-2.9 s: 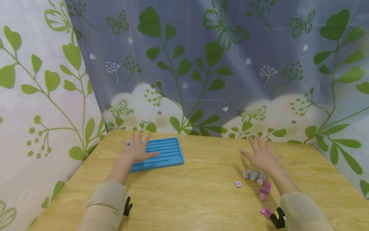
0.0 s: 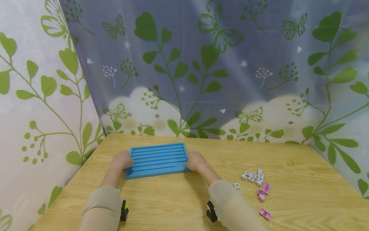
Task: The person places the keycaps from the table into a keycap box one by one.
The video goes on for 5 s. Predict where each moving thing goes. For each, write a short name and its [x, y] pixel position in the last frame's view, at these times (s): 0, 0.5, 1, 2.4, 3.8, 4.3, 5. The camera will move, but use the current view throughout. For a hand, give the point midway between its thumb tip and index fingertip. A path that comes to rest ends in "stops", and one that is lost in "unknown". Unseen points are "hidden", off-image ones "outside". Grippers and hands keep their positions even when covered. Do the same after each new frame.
blue slotted keycap box: [157, 160] [162, 161] [165, 163] [181, 166] [197, 173] [201, 175] [202, 176]
right hand: [189, 162] [192, 163] [195, 165] [213, 171] [228, 180] [233, 184] [233, 184]

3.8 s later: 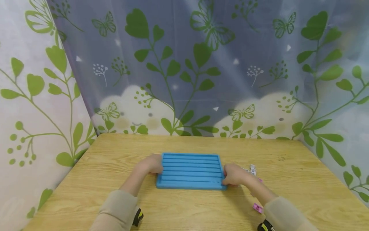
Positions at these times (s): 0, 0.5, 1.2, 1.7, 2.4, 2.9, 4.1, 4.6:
white keycap: [234, 183] [234, 183] [234, 183] [234, 183] [234, 183] [234, 183] [244, 185] [239, 173]
left hand: [160, 166] [164, 168] [175, 175] [173, 179] stops
right hand: [222, 177] [226, 181] [226, 181] [226, 181] [227, 177] [236, 170] [238, 184] [233, 172]

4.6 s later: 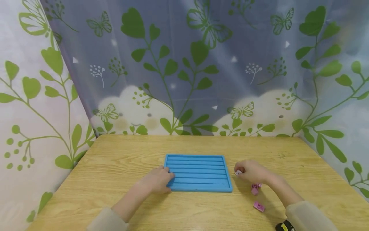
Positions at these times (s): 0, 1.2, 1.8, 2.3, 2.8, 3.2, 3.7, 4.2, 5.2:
blue slotted keycap box: [196, 173] [197, 172] [198, 174] [202, 178] [204, 179] stops
white keycap: [238, 173] [226, 164] [223, 161] [219, 159] [212, 155] [190, 155] [175, 159] stops
left hand: [173, 181] [172, 180] [174, 182] [177, 186] [175, 189] stops
right hand: [233, 171] [222, 158] [218, 158] [214, 158] [208, 155] [188, 155] [176, 157] stops

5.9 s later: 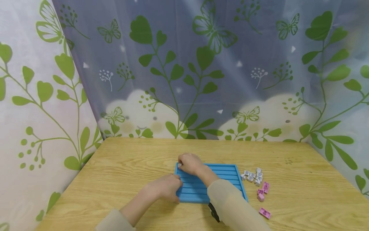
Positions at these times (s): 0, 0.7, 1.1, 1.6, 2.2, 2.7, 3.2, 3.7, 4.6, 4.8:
white keycap: [259, 170] [259, 170] [259, 170] [259, 170] [259, 170] [259, 170] [259, 169] [260, 167] [246, 162] [239, 162]
right hand: [180, 163] [180, 163] [182, 156] [223, 151] [253, 165] [254, 168] [253, 168] [252, 165] [241, 160] [233, 160]

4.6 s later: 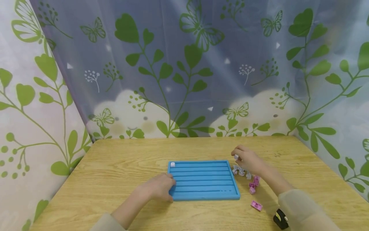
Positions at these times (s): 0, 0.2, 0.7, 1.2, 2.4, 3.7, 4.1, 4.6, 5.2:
white keycap: [236, 157] [229, 158] [213, 159] [205, 162] [191, 163] hidden [179, 165] stops
right hand: [232, 156] [225, 156] [210, 157] [202, 161] [188, 161] [179, 162] [178, 162] stops

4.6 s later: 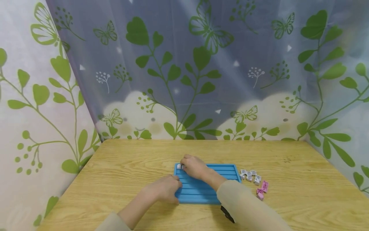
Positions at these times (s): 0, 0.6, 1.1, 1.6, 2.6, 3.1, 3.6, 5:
right hand: [183, 164] [182, 162] [182, 163] [182, 163] [182, 163] [191, 153] [228, 156] [252, 176]

